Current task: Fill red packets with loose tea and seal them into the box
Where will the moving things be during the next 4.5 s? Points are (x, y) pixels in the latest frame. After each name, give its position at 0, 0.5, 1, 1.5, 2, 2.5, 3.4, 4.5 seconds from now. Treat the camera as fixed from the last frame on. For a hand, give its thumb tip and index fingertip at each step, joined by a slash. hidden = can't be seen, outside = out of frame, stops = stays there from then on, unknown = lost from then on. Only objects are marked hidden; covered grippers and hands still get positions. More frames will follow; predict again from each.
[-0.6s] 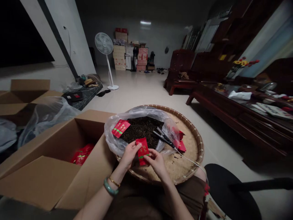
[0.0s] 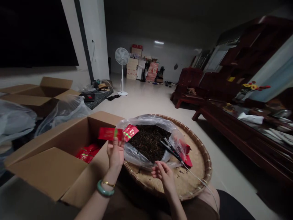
red tea packet: (110, 134) (84, 144) hidden hidden hidden hidden hidden hidden
red tea packet: (130, 132) (130, 132) (131, 130) (146, 139) (150, 143) (151, 144) (151, 143) (153, 138)
left hand: (123, 139)/(122, 135) (132, 134)/(132, 128) (131, 133)/(132, 129) (145, 136)/(143, 135) (150, 141)/(147, 140) (151, 142)/(149, 142) (149, 136)/(151, 138) (149, 141)/(154, 133)
right hand: (157, 163)/(155, 163) (157, 159)/(154, 160) (155, 151)/(153, 153) (155, 138)/(156, 130) (155, 139)/(154, 132) (158, 137)/(156, 137) (155, 142)/(153, 141) (158, 131)/(151, 135)

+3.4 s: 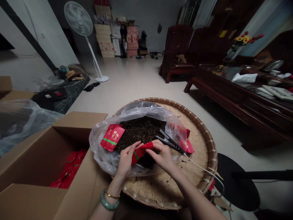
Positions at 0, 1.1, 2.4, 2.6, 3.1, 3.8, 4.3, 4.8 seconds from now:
red tea packet: (141, 152) (144, 142) (129, 139) (128, 137) (131, 140) stops
left hand: (136, 144)/(141, 142) (139, 146)/(143, 135) (129, 142)/(129, 134) (129, 141)/(128, 133) (131, 143)/(129, 135) (131, 143)/(130, 132) (125, 141)/(129, 134) (127, 136)/(129, 135)
right hand: (146, 150)/(143, 148) (147, 134)/(138, 141) (140, 186)/(138, 188) (145, 163)/(140, 160) (144, 151)/(141, 142) (147, 135)/(145, 132) (150, 131)/(145, 131) (150, 132)/(145, 130)

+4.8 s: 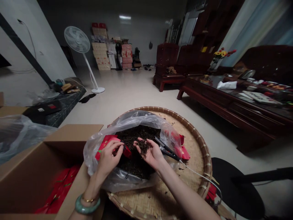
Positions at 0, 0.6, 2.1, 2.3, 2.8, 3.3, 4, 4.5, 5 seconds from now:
red tea packet: (126, 152) (128, 152) (132, 152) (132, 152) (130, 154) (135, 155) (135, 156) (136, 156) (133, 158)
handful of loose dark tea leaves: (143, 146) (145, 147) (148, 142) (142, 140) (138, 138) (137, 136) (136, 141) (136, 142) (134, 146)
left hand: (122, 146)/(125, 145) (124, 147)/(127, 145) (129, 149)/(134, 144) (131, 150)/(136, 147) (132, 150)/(135, 150) (134, 148)/(137, 147) (133, 150)/(135, 150) (133, 150)/(134, 149) (131, 150)/(133, 149)
right hand: (145, 140)/(141, 138) (148, 139)/(143, 136) (148, 134)/(147, 132) (143, 132)/(142, 130) (137, 128)/(135, 128) (137, 124)/(134, 126) (137, 127)/(130, 132) (137, 130)/(128, 136) (137, 146)/(127, 139)

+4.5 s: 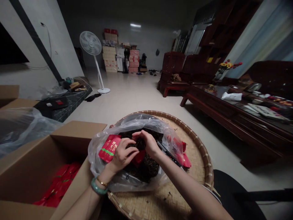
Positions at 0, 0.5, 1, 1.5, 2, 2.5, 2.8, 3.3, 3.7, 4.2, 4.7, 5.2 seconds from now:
left hand: (136, 150)/(138, 150) (135, 150)/(136, 150) (135, 152)/(137, 152) (136, 153)/(138, 153) (136, 152)/(137, 152) (137, 154)/(137, 154) (137, 155)/(138, 155) (138, 155)/(138, 155) (137, 158)/(137, 156) (134, 160)/(140, 148) (136, 161)/(138, 157) (138, 158)/(138, 159)
right hand: (142, 132)/(133, 136) (140, 147)/(131, 140) (142, 150)/(136, 148) (143, 151)/(138, 154) (143, 151)/(135, 150) (143, 158)/(137, 156) (145, 152)/(140, 152) (143, 158)/(140, 156) (148, 151)/(146, 148) (144, 159)/(141, 160) (145, 166)/(148, 169) (149, 155)/(152, 155)

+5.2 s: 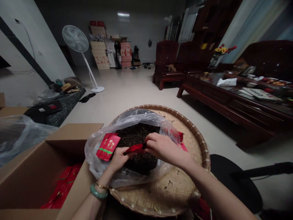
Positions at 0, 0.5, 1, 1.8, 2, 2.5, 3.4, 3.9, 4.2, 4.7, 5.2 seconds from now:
red tea packet: (135, 149) (145, 152) (143, 150) (141, 156) (141, 156) (143, 158) (141, 160) (141, 159) (141, 159) (142, 158) (144, 161)
black handheld heat sealer: (164, 147) (164, 147) (164, 147) (164, 147) (164, 147) (164, 147) (164, 147) (164, 145) (159, 149) (155, 148) (152, 148)
left hand: (135, 153)/(135, 155) (145, 159)/(146, 153) (143, 147)/(144, 144) (142, 146)/(142, 145) (144, 148)/(143, 146) (146, 150)/(146, 149) (149, 153)/(148, 151) (149, 152)/(147, 150) (150, 155)/(148, 152) (150, 157)/(148, 155) (151, 158)/(148, 157)
right hand: (144, 150)/(148, 150) (144, 147)/(150, 151) (143, 146)/(145, 147) (144, 147)/(147, 148) (145, 146)/(147, 149) (146, 148)/(147, 144) (146, 146)/(147, 148) (161, 149)/(160, 140) (158, 156)/(155, 147) (156, 151)/(153, 147) (152, 151)/(149, 148)

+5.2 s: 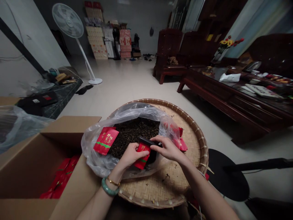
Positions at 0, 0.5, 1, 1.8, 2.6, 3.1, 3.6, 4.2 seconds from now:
red tea packet: (142, 156) (142, 156) (141, 157) (140, 157) (70, 145) hidden hidden hidden
black handheld heat sealer: (152, 144) (152, 143) (153, 144) (162, 143) (162, 143) (162, 143) (162, 140) (167, 139)
left hand: (150, 153)/(147, 152) (150, 153)/(147, 152) (147, 146)/(146, 149) (145, 142)/(144, 144) unknown
right hand: (151, 147)/(148, 143) (151, 146)/(149, 143) (152, 147)/(149, 143) (145, 142)/(146, 145) (126, 153)/(123, 129) (149, 141)/(146, 140) (159, 140)/(157, 130) (150, 142)/(146, 138)

